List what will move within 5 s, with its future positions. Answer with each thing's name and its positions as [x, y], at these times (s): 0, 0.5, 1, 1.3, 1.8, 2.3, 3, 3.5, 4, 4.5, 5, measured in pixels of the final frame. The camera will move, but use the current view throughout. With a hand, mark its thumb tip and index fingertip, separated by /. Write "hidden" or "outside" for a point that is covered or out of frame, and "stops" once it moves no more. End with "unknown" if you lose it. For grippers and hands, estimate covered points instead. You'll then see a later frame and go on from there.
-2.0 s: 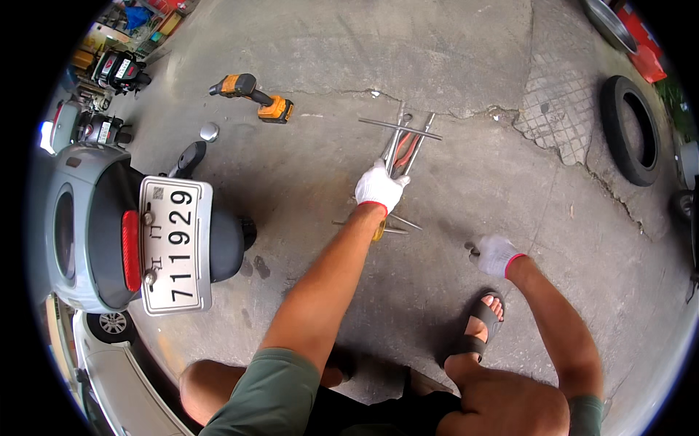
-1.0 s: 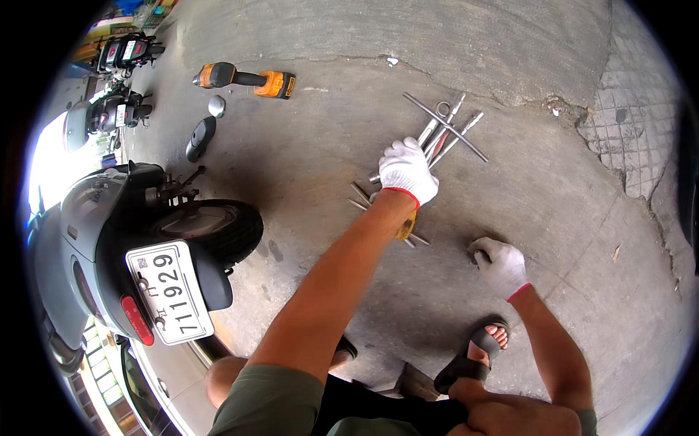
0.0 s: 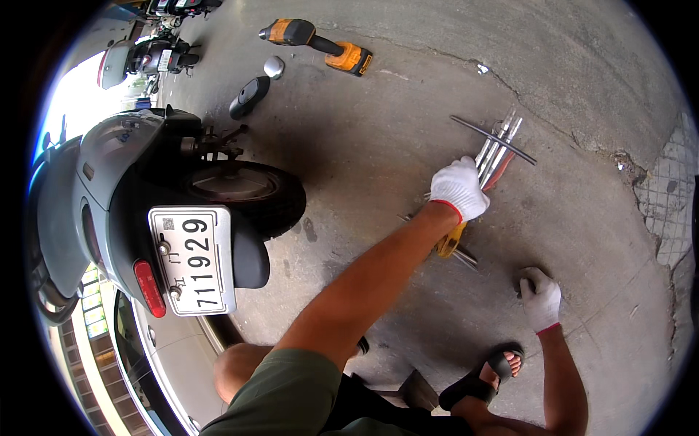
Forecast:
bunch of hand tools (pliers, yellow screwdriver, wrenches): [477, 191] [497, 222] [504, 238] [503, 238] [508, 247] [535, 250] [538, 278] [541, 280] [547, 285] [530, 321] [458, 422]
short T-handle socket wrench: [470, 180] [484, 210] [469, 213] [467, 214] [481, 227] [470, 225] [470, 223] [410, 182] [461, 228] [433, 269] [391, 322]
long T-handle socket wrench: [472, 183] [494, 209] [482, 218] [483, 220] [500, 232] [492, 222] [492, 222] [492, 222] [492, 222] [445, 248] [387, 376]
left hand: [479, 193]/[464, 173] [502, 213]/[494, 208] [482, 198]/[483, 206] [480, 201]/[482, 206] [493, 216]/[492, 211] [464, 187]/[467, 190] [482, 208]/[469, 193] [429, 173]/[427, 170] [472, 227]/[465, 212] [471, 212]/[459, 212] [414, 338]/[415, 333]
right hand: [525, 281]/[524, 274] [493, 235]/[491, 216] [495, 246]/[491, 226] [491, 241]/[491, 228] [495, 239]/[494, 234] [527, 226]/[522, 234] [531, 271]/[523, 263] [531, 280]/[525, 259] [538, 282]/[536, 266] [533, 304]/[531, 287] [446, 416]/[451, 393]

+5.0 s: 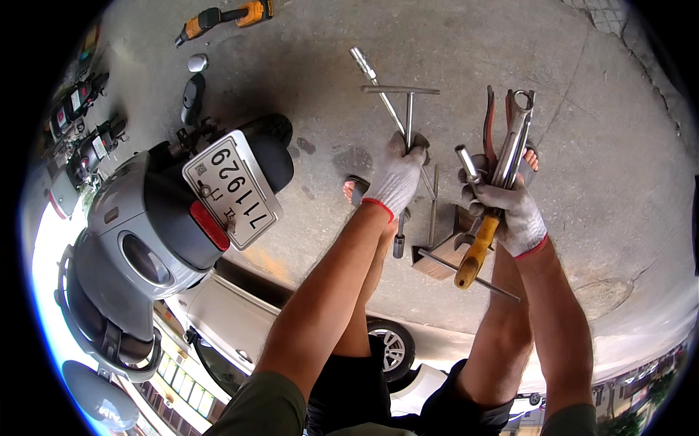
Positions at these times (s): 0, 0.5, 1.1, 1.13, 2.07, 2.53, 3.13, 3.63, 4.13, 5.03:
bunch of hand tools (pliers, yellow screwdriver, wrenches): [499, 191] [660, 307] hidden hidden hidden hidden hidden hidden hidden hidden
short T-handle socket wrench: [406, 153] [545, 271] hidden hidden hidden hidden hidden hidden hidden hidden
long T-handle socket wrench: [400, 129] hidden hidden hidden [166, 32] hidden hidden hidden hidden hidden
orange and black cordless impact driver: [226, 16] [226, 16] [226, 16] [226, 16] [224, 31] hidden hidden hidden hidden hidden
left hand: [426, 147]/[426, 145] [559, 279]/[542, 276] unknown
right hand: [485, 187]/[478, 168] [648, 332]/[647, 285] unknown

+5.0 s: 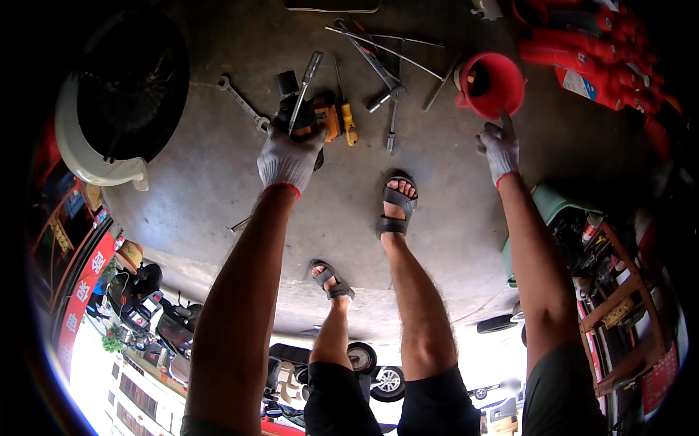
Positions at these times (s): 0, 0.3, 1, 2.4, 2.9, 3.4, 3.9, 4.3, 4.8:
long T-handle socket wrench: [293, 120] [298, 112] [283, 312] [375, 389] [400, 394] [394, 392] [375, 380] [360, 350] [364, 340]
orange and black cordless impact driver: [306, 112] [316, 113] [329, 122] [329, 122] [329, 122] hidden hidden hidden hidden
red plastic funnel jug: [489, 85] [500, 130] [494, 326] [498, 339] hidden hidden hidden hidden hidden
left hand: [328, 129]/[300, 125] [334, 127]/[302, 121] [291, 323]/[291, 315] [380, 392]/[383, 389] [408, 394]/[411, 390] [401, 391]/[405, 388] [382, 380]/[386, 377] [372, 352]/[372, 351] [371, 334]/[369, 331]
right hand: [484, 128]/[492, 113] [477, 150]/[484, 144] [482, 322]/[484, 319] [513, 327]/[513, 319] [404, 365]/[402, 360] [335, 359]/[335, 353] [317, 350]/[316, 346] [321, 336]/[315, 332] [319, 330]/[307, 331]

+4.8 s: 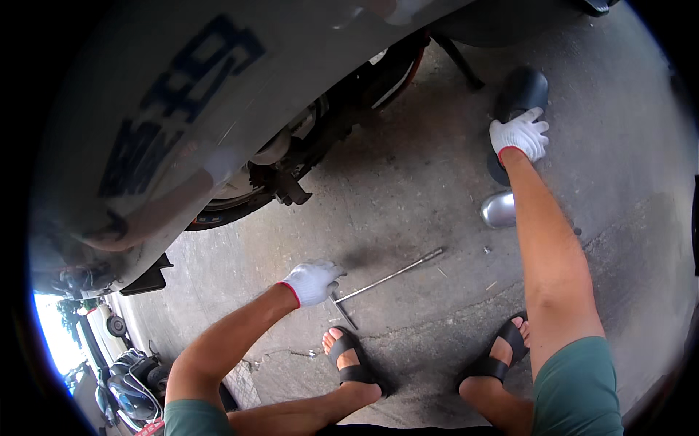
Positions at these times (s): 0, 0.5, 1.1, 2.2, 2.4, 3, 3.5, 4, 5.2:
black plastic swingarm cover: [517, 122] [423, 207] [348, 245] [342, 252] [343, 250] [374, 228] [371, 233] [359, 211] [331, 205]
left hand: [334, 285]/[341, 273] [368, 300]/[352, 243] [330, 274]/[342, 245] [324, 273]/[340, 252] [326, 270]/[338, 247] [347, 277]/[350, 257] [318, 274]/[349, 245] [333, 288]/[317, 242] [303, 268]/[275, 242]
right hand: [499, 122]/[545, 111] [451, 197]/[435, 189] [356, 261]/[356, 225] [349, 286]/[333, 265] [352, 268]/[340, 244] [459, 204]/[459, 196] [443, 130]/[440, 130] [435, 75]/[414, 69] [410, 56]/[403, 63]

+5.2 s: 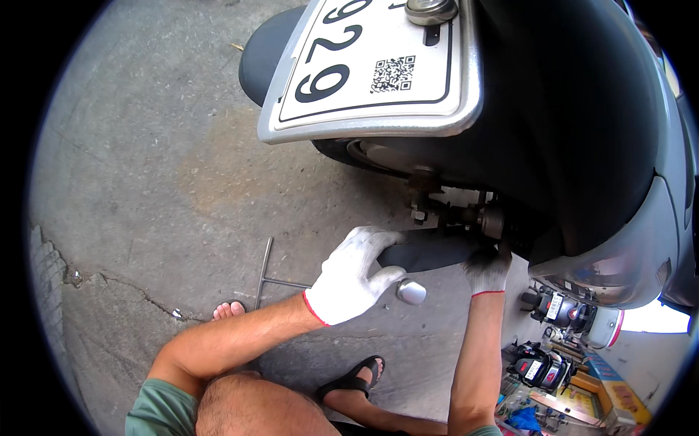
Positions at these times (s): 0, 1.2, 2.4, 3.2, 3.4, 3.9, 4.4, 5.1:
black plastic swingarm cover: [435, 250] [433, 250] [453, 234] [436, 204] [438, 206] [439, 206] [436, 203] [436, 200]
small metal bolt: hidden hidden hidden hidden hidden [406, 279] [445, 256] [450, 258]
left hand: [395, 274]/[396, 239] [395, 264]/[394, 232] [405, 242]/[432, 194] [402, 234]/[422, 174] [412, 240]/[427, 173] [415, 236]/[434, 174] [405, 226]/[432, 175] [403, 224]/[428, 167]
right hand: [502, 228]/[489, 217] [508, 232]/[492, 222] [390, 304]/[399, 294] [383, 305]/[390, 300] [382, 298]/[388, 295] [385, 268]/[386, 262] [420, 232]/[426, 237] [424, 235]/[429, 239]

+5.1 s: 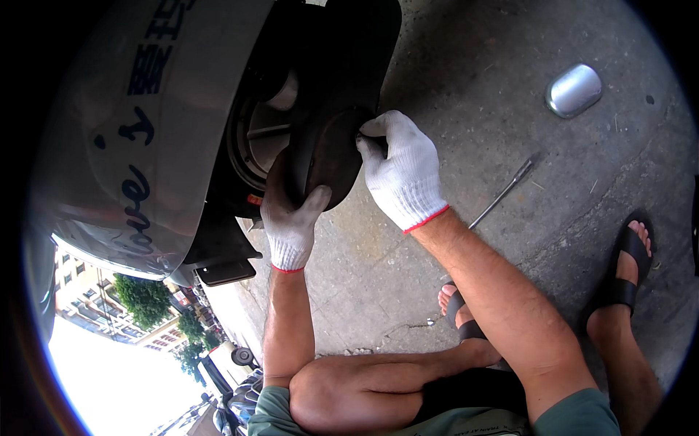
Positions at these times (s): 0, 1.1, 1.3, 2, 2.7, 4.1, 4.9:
long T-handle socket wrench: [491, 206] [491, 206] [491, 206] [491, 206] [491, 206] [516, 178] [540, 182]
black plastic swingarm cover: [339, 109] [345, 107] [347, 110] [348, 116] [351, 111] [363, 136] [363, 136]
left hand: [324, 188]/[287, 153] [329, 188]/[290, 156] [333, 186]/[295, 155] [332, 187]/[292, 154] [331, 189]/[292, 153] [515, 220]/[529, 217] [536, 221]/[552, 213]
right hand: [365, 138]/[371, 130] [364, 137]/[377, 132] [368, 133]/[381, 131] [370, 134]/[383, 129] [373, 129]/[384, 127] [591, 272]/[581, 250] [581, 302]/[581, 274]

